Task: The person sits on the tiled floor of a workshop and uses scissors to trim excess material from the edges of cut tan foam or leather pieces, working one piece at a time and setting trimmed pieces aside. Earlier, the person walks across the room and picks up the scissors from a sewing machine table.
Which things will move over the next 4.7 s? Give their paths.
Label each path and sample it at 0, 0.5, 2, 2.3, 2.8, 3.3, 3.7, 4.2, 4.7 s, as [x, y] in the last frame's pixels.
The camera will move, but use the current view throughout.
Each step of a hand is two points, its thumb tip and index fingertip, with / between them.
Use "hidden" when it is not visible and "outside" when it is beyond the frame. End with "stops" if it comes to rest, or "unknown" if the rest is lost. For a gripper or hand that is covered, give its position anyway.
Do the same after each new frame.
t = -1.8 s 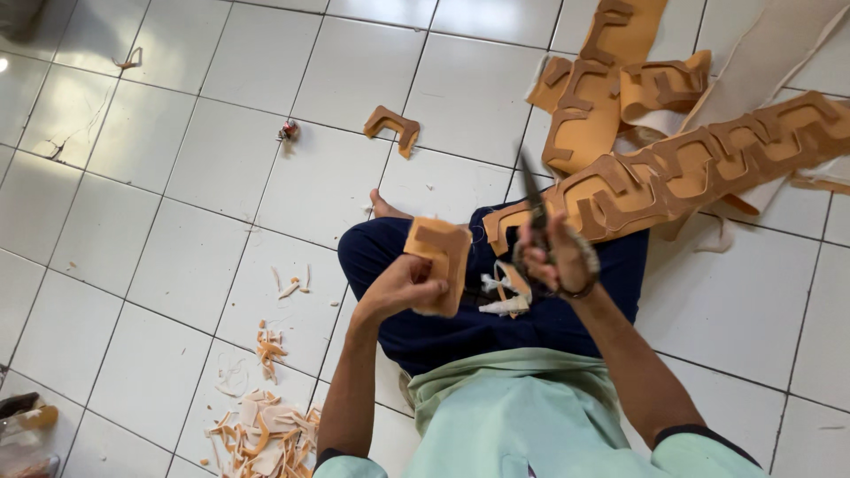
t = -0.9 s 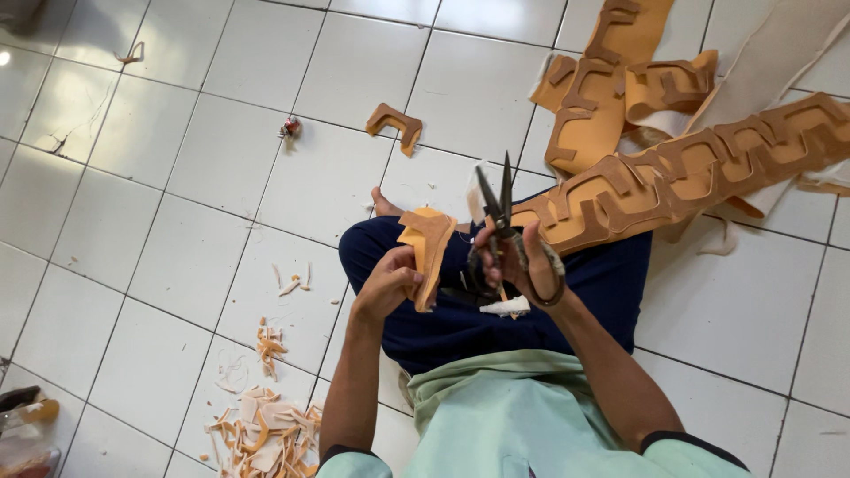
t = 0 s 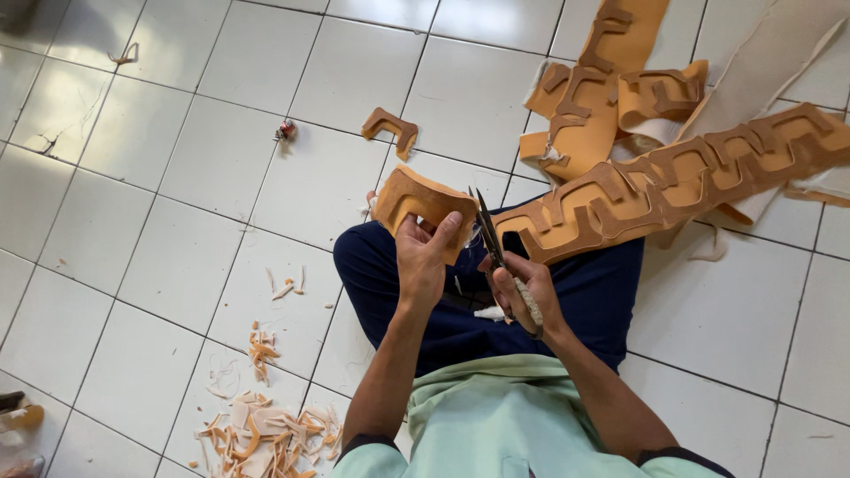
scissors with wrapped handle: [498, 259] [503, 266] [547, 240] [541, 254] [530, 222] [538, 262] [532, 245] [520, 264] [524, 247]
tan U-shaped leather piece: [425, 208] [430, 208] [485, 209] [521, 251] [504, 228] [511, 248] [515, 245] [502, 248] [505, 228]
left hand: [454, 215]/[443, 195] [462, 245]/[448, 191] [494, 220]/[477, 224] [503, 237]/[484, 249] [515, 301]/[551, 276] [515, 430]/[777, 472] [498, 239]/[495, 242] [484, 214]/[486, 198] [502, 234]/[511, 226]
right hand: [496, 271]/[484, 275] [511, 284]/[494, 280] [559, 262]/[538, 275] [555, 268]/[529, 278] [549, 255]/[520, 265] [557, 264]/[529, 270] [549, 265]/[508, 272] [521, 280]/[505, 286] [510, 267]/[501, 270]

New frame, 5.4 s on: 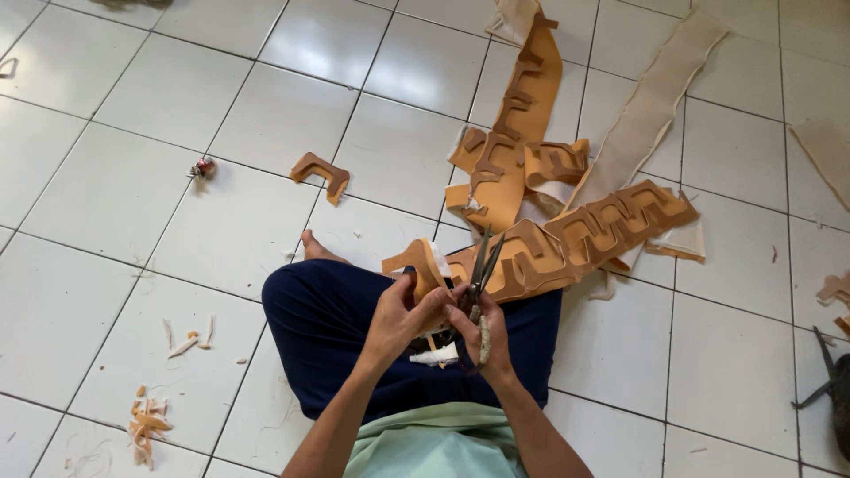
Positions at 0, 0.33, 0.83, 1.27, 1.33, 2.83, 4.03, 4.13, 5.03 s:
scissors with wrapped handle: [474, 292] [475, 290] [473, 281] [470, 284] [469, 286] [466, 304] [439, 319] [438, 319] [445, 323]
tan U-shaped leather piece: [421, 266] [416, 262] [428, 297] [424, 298] [422, 295] [393, 265] [370, 249] [370, 250] [400, 281]
left hand: [440, 294]/[436, 291] [433, 284]/[431, 275] [429, 429]/[508, 422] unknown
right hand: [448, 307]/[451, 297] [446, 302]/[449, 295] [446, 295]/[450, 285] [442, 304]/[448, 291] [443, 303]/[448, 291] [453, 313]/[450, 317] [445, 340]/[427, 334] stops

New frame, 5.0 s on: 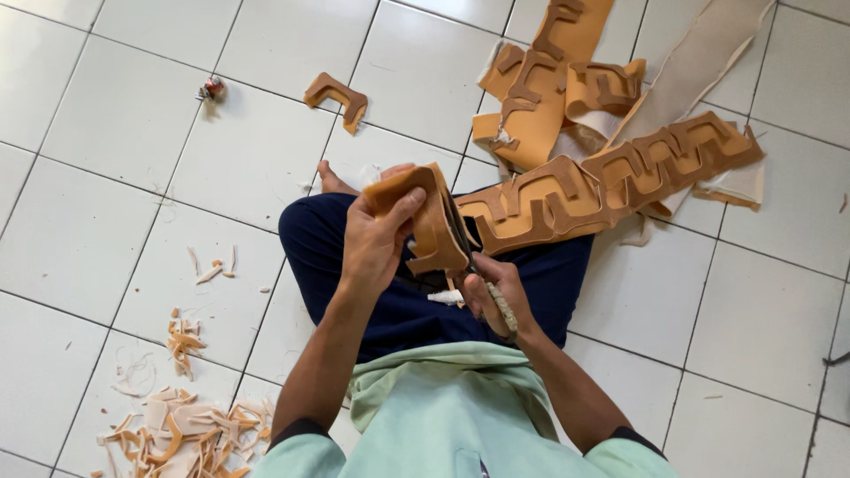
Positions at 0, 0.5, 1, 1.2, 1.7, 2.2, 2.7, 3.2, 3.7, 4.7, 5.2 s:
scissors with wrapped handle: [469, 262] [469, 256] [489, 251] [492, 246] [523, 262] [581, 247] [606, 252] outside [592, 276] [478, 280] [483, 268]
long tan strip with brown shapes: [604, 186] [604, 186] [604, 186] [604, 186] [604, 186] [601, 199] [592, 202] [609, 170] [598, 225] stops
tan U-shaped leather piece: [422, 215] [422, 240] [409, 246] [434, 209] [361, 135] stops
left hand: [416, 194]/[416, 170] [427, 217]/[428, 193] [423, 224]/[426, 199] [407, 197]/[407, 174] [421, 178]/[428, 184] [475, 270]/[465, 274] [452, 225]/[456, 219] [430, 203]/[436, 194] [460, 208]/[466, 203] [447, 229]/[446, 216] [451, 234]/[449, 220]
right hand: [469, 276]/[452, 277] [476, 274]/[458, 278] [485, 270]/[475, 273] [489, 267]/[475, 264] [534, 267]/[499, 266] [555, 253]/[582, 245] [608, 222]/[616, 222] outside [601, 275]/[591, 263] [473, 286]/[463, 303] [480, 274]/[465, 294]

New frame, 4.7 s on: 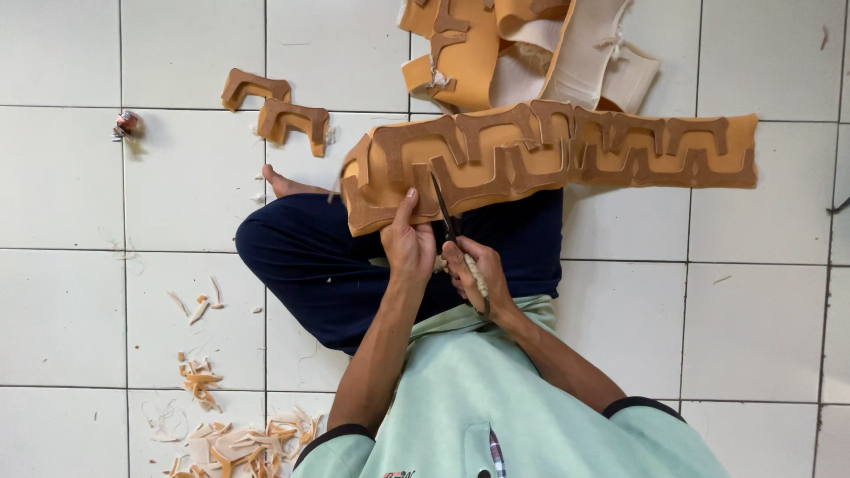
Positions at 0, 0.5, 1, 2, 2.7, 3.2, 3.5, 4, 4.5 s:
scissors with wrapped handle: [452, 236] [452, 223] [463, 226] [479, 203] [458, 214] [439, 217] [448, 226] [433, 226] [451, 240]
long tan strip with brown shapes: [551, 153] [553, 148] [550, 144] [566, 146] [539, 150] [519, 151] stops
left hand: [407, 193]/[403, 180] [412, 197]/[408, 183] [391, 171]/[392, 153] [409, 194]/[404, 165] [382, 188]/[378, 161] [368, 190]/[363, 156] [365, 191]/[360, 153] [383, 205]/[371, 173] [352, 181]/[349, 157]
right hand: [447, 245]/[444, 264] [450, 230]/[444, 254] [465, 238]/[459, 256] [487, 217]/[487, 219] [467, 228]/[461, 231] [441, 227]/[431, 234] [452, 241]/[445, 249] [418, 231]/[426, 240] [438, 251]/[448, 253]

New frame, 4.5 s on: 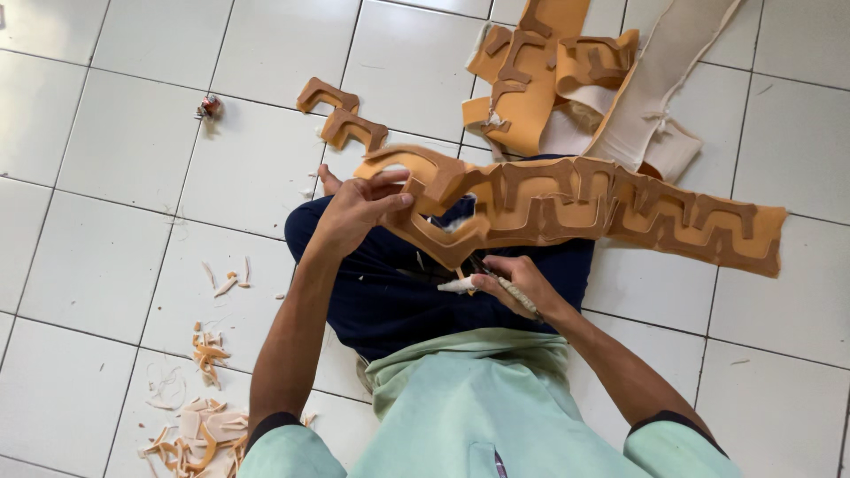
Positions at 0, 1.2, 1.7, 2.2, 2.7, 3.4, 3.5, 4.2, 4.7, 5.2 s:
scissors with wrapped handle: [486, 272] [460, 271] [475, 236] [462, 201] [447, 221] [465, 209] [467, 206] [450, 227] [461, 237] [460, 243]
tan U-shaped leather piece: hidden hidden hidden [406, 254] [395, 269] [403, 204] [414, 207] [361, 190] [368, 184] [397, 206]
left hand: [408, 199]/[408, 177] [387, 220]/[397, 204] [391, 209]/[403, 199] [376, 219]/[385, 198] [373, 241]/[383, 205] [425, 217]/[444, 209] [420, 207]/[430, 193] [395, 189]/[395, 176] [413, 222]/[395, 165] [420, 213]/[418, 198]
right hand: [473, 280]/[479, 284] [458, 280]/[454, 286] [479, 255]/[481, 246] [462, 220]/[478, 218] [447, 234]/[464, 239] [442, 228]/[440, 210] [446, 223]/[446, 203] [444, 238]/[446, 248] [464, 256]/[460, 258] [457, 255]/[446, 257]

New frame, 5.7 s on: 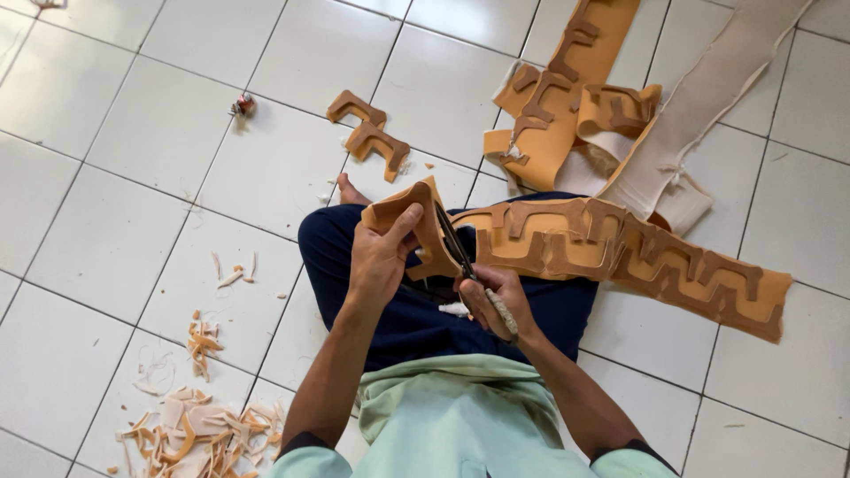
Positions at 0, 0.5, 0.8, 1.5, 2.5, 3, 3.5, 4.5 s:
scissors with wrapped handle: [467, 268] [470, 247] [477, 252] [504, 263] [477, 293] [460, 282] [459, 284] [461, 276]
tan U-shaped leather piece: [414, 223] [430, 228] [418, 238] [382, 126] [398, 133] stops
tan U-shaped leather piece: hidden hidden hidden hidden [423, 213] [410, 233] [407, 233] [394, 223]
left hand: [413, 210]/[419, 199] [433, 221]/[441, 213] [426, 221]/[429, 206] [410, 164]/[397, 165] [438, 203]/[434, 192] [435, 234]/[435, 225] [431, 233]/[430, 223] [424, 234]/[423, 215]
right hand: [467, 282]/[466, 299] [478, 266]/[457, 270] [486, 276]/[469, 275] [512, 265]/[489, 284] [477, 316]/[471, 333] [461, 297]/[448, 305] [458, 293]/[444, 305] [459, 289]/[450, 298]

